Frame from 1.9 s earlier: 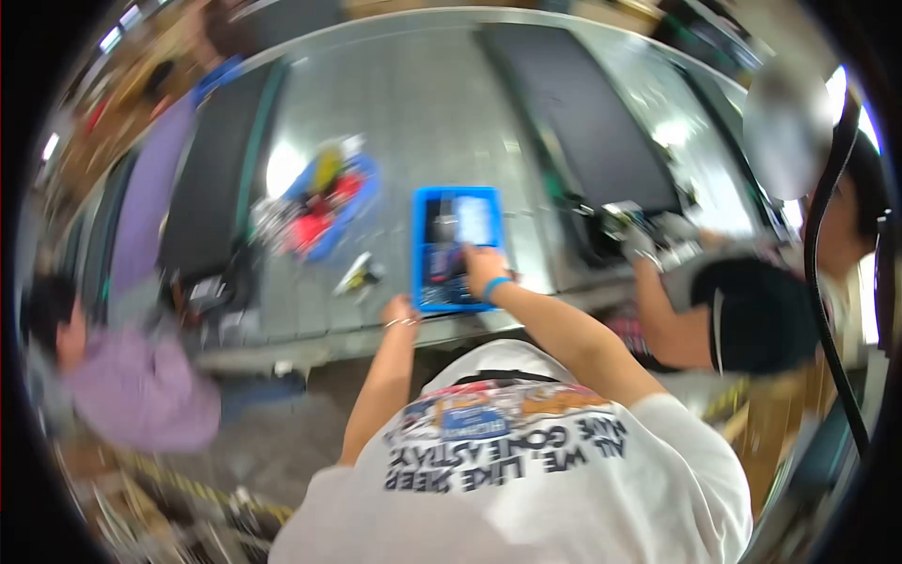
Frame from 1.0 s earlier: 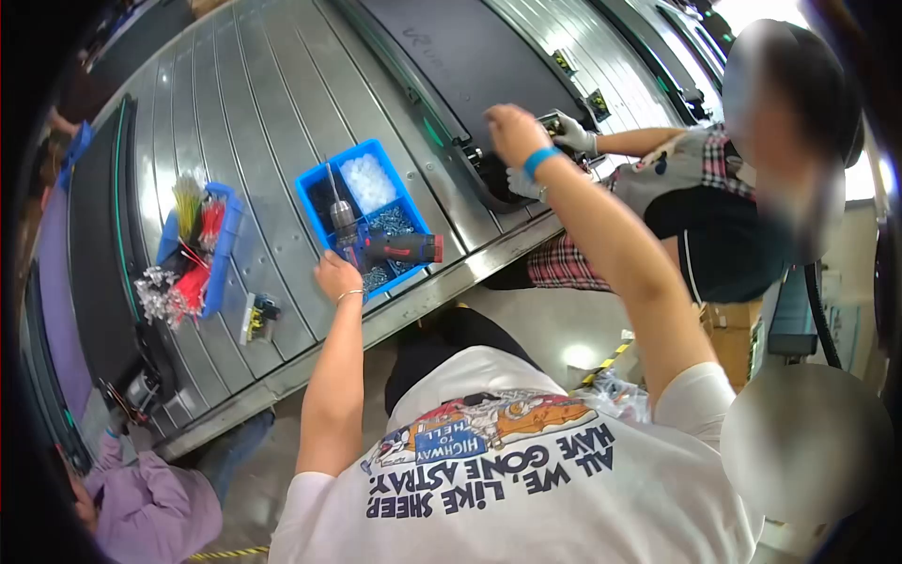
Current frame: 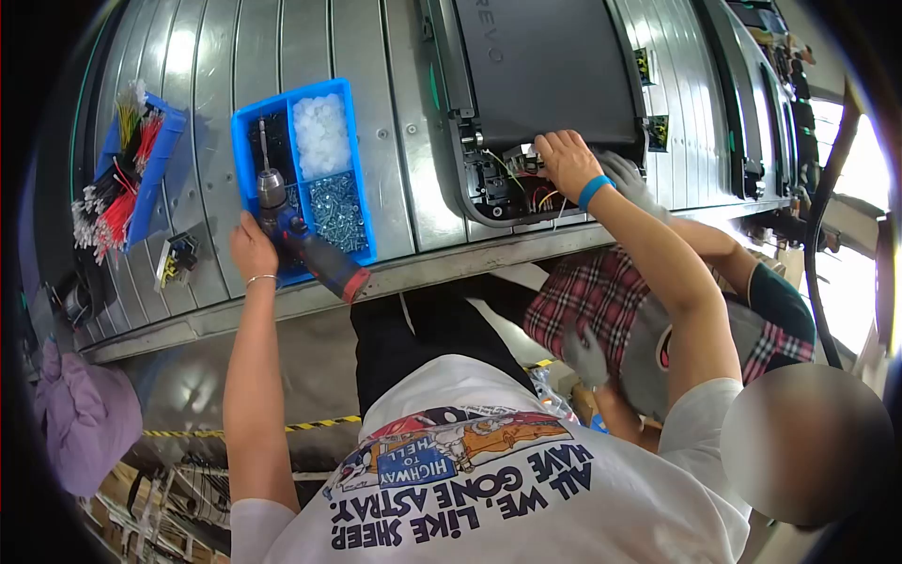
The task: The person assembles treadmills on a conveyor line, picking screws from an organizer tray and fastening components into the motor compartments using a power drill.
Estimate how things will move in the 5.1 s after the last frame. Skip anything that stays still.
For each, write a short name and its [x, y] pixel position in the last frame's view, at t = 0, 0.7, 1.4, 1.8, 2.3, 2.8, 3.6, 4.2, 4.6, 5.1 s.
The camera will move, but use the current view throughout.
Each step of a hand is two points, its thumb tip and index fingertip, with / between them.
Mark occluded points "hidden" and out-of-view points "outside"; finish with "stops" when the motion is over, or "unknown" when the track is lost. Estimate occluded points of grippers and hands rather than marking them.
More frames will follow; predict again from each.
blue four-compartment organizer tray: [303, 183] [364, 162] [368, 166] [388, 154] [370, 149] stops
blue and red cordless drill: [293, 234] [349, 218] [355, 220] [380, 208] [398, 204] [398, 204] [510, 195] [581, 139] [591, 125] [624, 235]
controller circuit board with metal heat sink: [526, 159] [517, 163] [520, 169] [523, 168] [543, 168] [536, 169] [532, 159] stops
left hand: [246, 213]/[254, 229] [308, 174]/[306, 190] [313, 177]/[312, 195] [336, 179]/[340, 193] [536, 157]/[526, 148] [531, 159]/[521, 151] [389, 234]/[386, 230] [530, 104]/[529, 99] [524, 102]/[524, 97] [530, 159]/[527, 163]
right hand: [546, 169]/[544, 147] [545, 168]/[534, 146] [539, 183]/[536, 146] [543, 184]/[534, 151] [575, 153]/[568, 154] [576, 155]/[569, 156] [541, 255]/[544, 193] [598, 164]/[609, 141] [608, 148]/[617, 118] [625, 261]/[624, 240]

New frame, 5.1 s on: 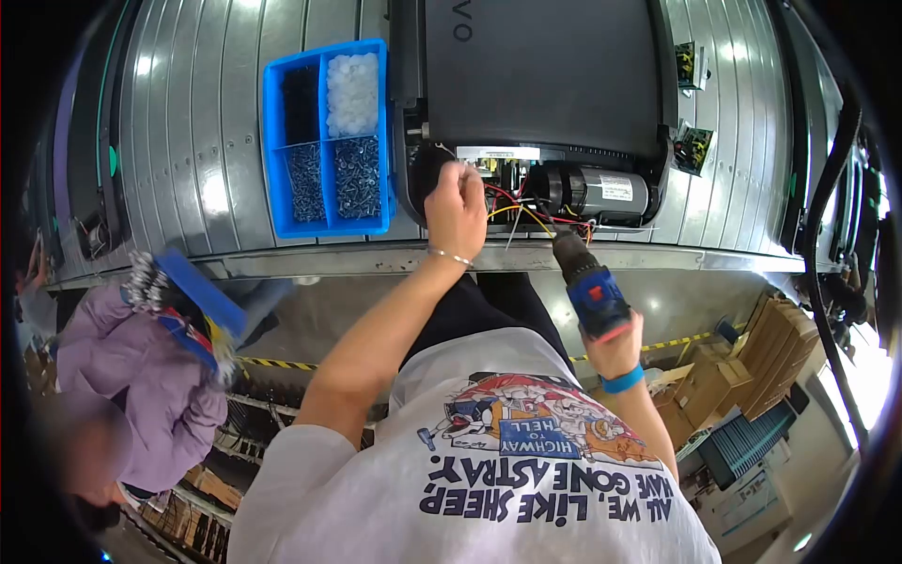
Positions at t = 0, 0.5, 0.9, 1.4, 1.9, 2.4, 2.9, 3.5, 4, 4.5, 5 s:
blue and red cordless drill: [592, 289] [577, 265] [590, 252] [580, 206] [585, 255] [543, 302] [501, 275] [468, 236] [484, 202] [464, 297] [438, 326]
left hand: [475, 174]/[473, 179] [420, 135]/[430, 131] [479, 101]/[484, 97] [507, 101]/[503, 102] [475, 108]/[478, 95] [455, 188]/[465, 190] [445, 183]/[446, 179] [451, 189]/[442, 174] [351, 196]/[353, 182] [352, 203]/[356, 198] [358, 198]/[359, 201]
right hand: [584, 322]/[592, 295] [570, 292]/[581, 278] [581, 278]/[590, 275] [588, 239]/[597, 233] [578, 288]/[589, 272] [545, 318]/[558, 291] [499, 306]/[521, 281] [476, 268]/[497, 258] [496, 240]/[511, 231] [459, 327]/[472, 313] [435, 353]/[448, 340]

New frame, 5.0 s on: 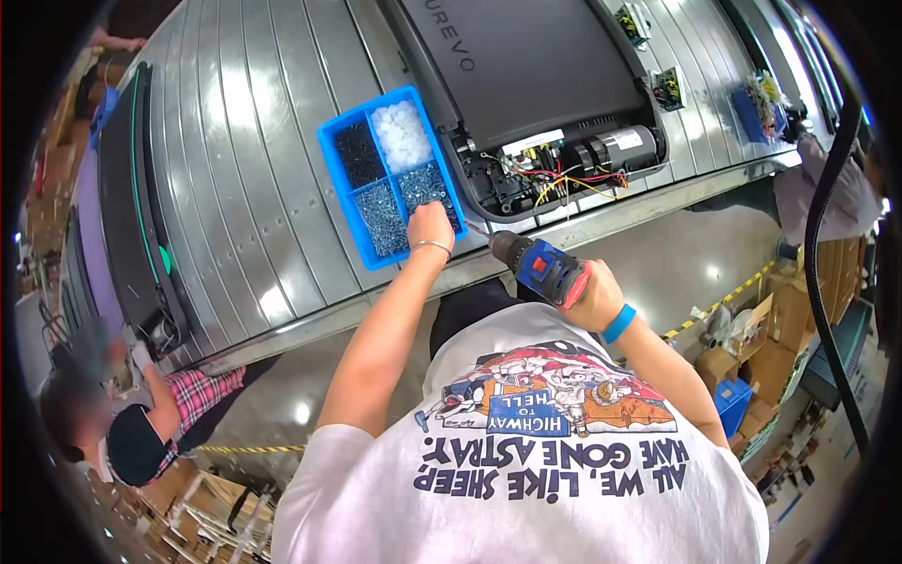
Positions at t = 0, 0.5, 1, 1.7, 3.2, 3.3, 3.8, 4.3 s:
blue and red cordless drill: [545, 271] [567, 271] [591, 279] [649, 266] [614, 259] [610, 254] [594, 223] [592, 250]
small silver screw: hidden [447, 215] [493, 222] [578, 211] [552, 212] [554, 205] hidden hidden
left hand: [436, 214]/[436, 218] [450, 218]/[446, 211] [480, 211]/[488, 218] [492, 165]/[496, 152] [545, 225]/[543, 210] [540, 209]/[534, 200] [536, 189]/[529, 187] [398, 239]/[391, 234]
right hand: [552, 294]/[557, 281] [574, 295]/[575, 273] [594, 301]/[598, 275] [649, 291]/[652, 278] [626, 280]/[631, 258] [623, 274]/[631, 256] [614, 242]/[627, 227] [610, 269]/[602, 235]

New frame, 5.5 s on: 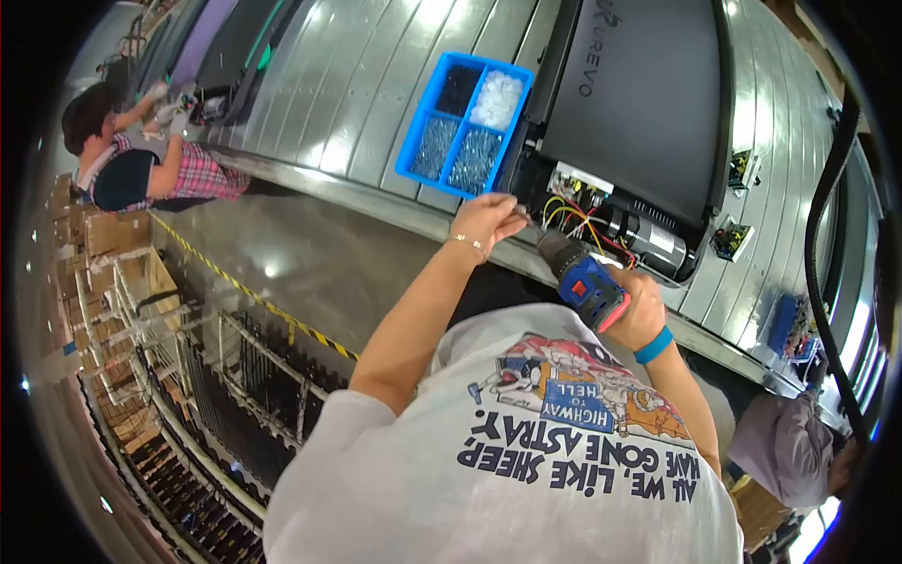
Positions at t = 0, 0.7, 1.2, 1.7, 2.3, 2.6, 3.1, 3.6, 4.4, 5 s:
blue and red cordless drill: [586, 285] [554, 252] [651, 167] [635, 160] stops
small white plastic cable clip: hidden hidden hidden hidden hidden hidden [491, 94] [486, 106] [622, 247] hidden
small silver screw: [519, 209] [542, 149] [673, 99] [661, 96] stops
left hand: [512, 198]/[515, 200] [524, 131]/[532, 142] [492, 113]/[495, 108] [481, 100]/[481, 96] [491, 106]/[500, 100] [502, 98]/[505, 101] [491, 101]/[491, 99] [476, 108]/[484, 103] [620, 239]/[620, 238] [588, 244]/[587, 244]
right hand: [590, 299]/[601, 279] [553, 262]/[563, 218] [658, 187]/[667, 153] [649, 212]/[659, 179] [581, 284]/[586, 271] [575, 302]/[577, 289] [609, 273]/[611, 266] [604, 260]/[609, 266] [614, 257]/[609, 262] [662, 195]/[673, 171]

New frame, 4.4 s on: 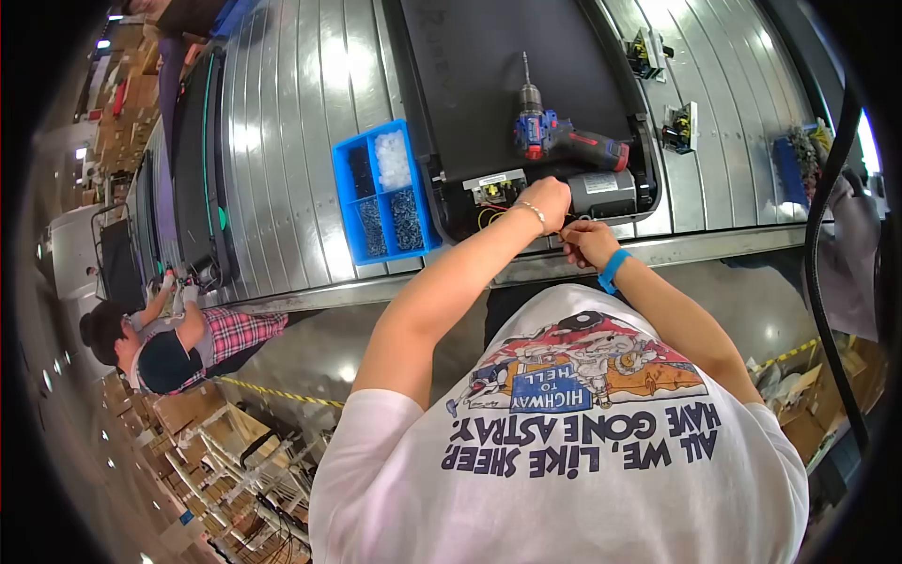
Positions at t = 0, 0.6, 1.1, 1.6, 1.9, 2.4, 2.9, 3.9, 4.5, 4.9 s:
blue four-compartment organizer tray: [382, 193] [382, 193] [382, 193] [382, 193] [382, 193] [382, 193] [382, 193] [394, 206] [359, 263] [355, 234]
blue and red cordless drill: [540, 134] [537, 132] [586, 272] [562, 300] [555, 275] [550, 260] [560, 248] [496, 265] [351, 266] [365, 247]
small silver screw: [524, 55] [524, 54] [521, 130] [512, 239] hidden hidden hidden hidden hidden hidden
left hand: [558, 214]/[560, 211] [537, 234]/[538, 234] [523, 234]/[534, 237] [529, 234]/[535, 233] [523, 229]/[531, 225] [519, 229]/[526, 234] [519, 227]/[523, 234] [395, 252]/[403, 248] [368, 306]/[374, 303] [339, 260]/[356, 263]
right hand: [564, 231]/[562, 239] [573, 147]/[567, 118] [576, 307]/[567, 271] [552, 331]/[561, 323] [543, 300]/[561, 300] [546, 285]/[566, 280] [552, 280]/[568, 267] [496, 303]/[487, 274] [350, 298]/[353, 287] [360, 283]/[363, 262]

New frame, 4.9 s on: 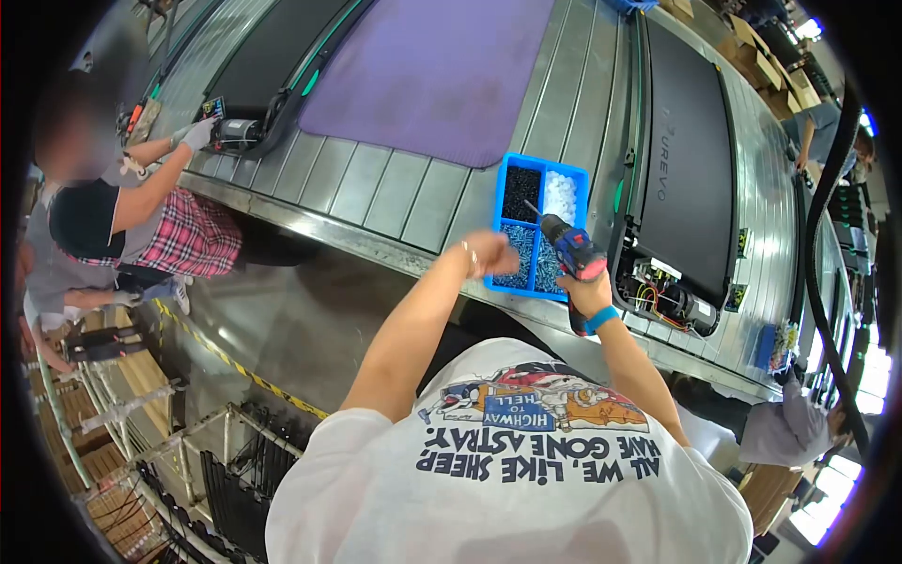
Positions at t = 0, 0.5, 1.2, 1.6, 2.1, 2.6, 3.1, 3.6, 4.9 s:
blue and red cordless drill: [574, 251] [575, 243] [594, 276] [587, 271] [631, 299] [655, 361] [616, 341] [603, 312] [283, 338]
small silver screw: hidden hidden hidden hidden hidden hidden hidden [576, 220] [238, 360]
left hand: [508, 239]/[517, 253] [513, 184]/[513, 197] [521, 195]/[526, 188] [516, 206]/[525, 204] [534, 271]/[542, 274] [586, 273]/[581, 275] [581, 268]/[577, 269] [572, 221]/[572, 223] [242, 353]/[247, 351]
right hand: [559, 281]/[568, 263] [564, 269]/[574, 257] [578, 300]/[589, 286] [575, 297]/[585, 279] [610, 318]/[617, 304] [637, 383]/[643, 371] [610, 367]/[614, 349] [594, 345]/[599, 319] [299, 358]/[295, 348]

